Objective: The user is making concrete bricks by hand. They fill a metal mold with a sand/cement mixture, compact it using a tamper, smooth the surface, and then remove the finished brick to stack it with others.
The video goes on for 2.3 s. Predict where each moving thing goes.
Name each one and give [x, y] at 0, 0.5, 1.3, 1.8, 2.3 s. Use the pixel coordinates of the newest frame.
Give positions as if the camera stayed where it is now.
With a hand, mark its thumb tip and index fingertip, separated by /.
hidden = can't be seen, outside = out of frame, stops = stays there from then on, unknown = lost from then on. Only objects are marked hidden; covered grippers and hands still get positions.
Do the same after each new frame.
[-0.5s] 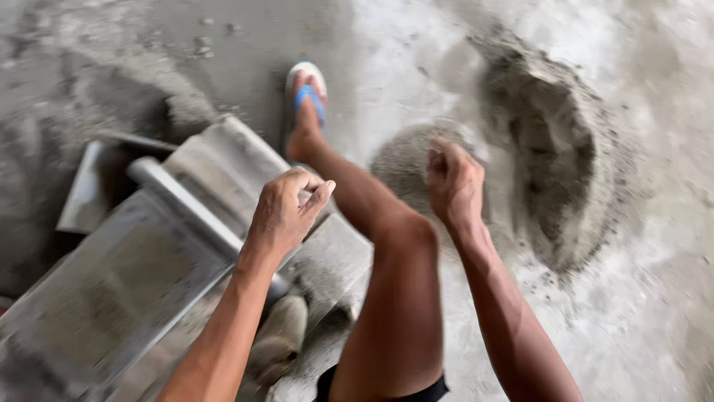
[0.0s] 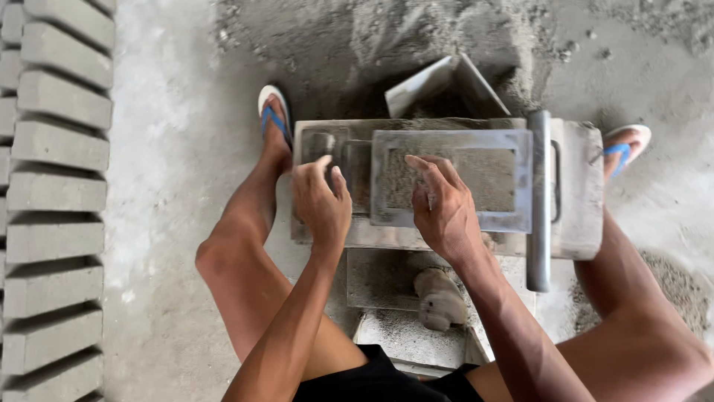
steel pipe rod: [539, 201] [539, 201] [538, 197] [539, 230] [525, 180]
dark metal tamper plate: [322, 165] [310, 169] [468, 174] [469, 171] [425, 178]
left hand: [340, 173]/[334, 162] [327, 167]/[298, 170] [479, 202]/[471, 167] [495, 201]/[483, 152] [436, 217]/[424, 152]
right hand: [427, 194]/[411, 168] [501, 204]/[497, 185] [566, 199]/[563, 202] [572, 227]/[572, 216] [515, 195]/[515, 182]

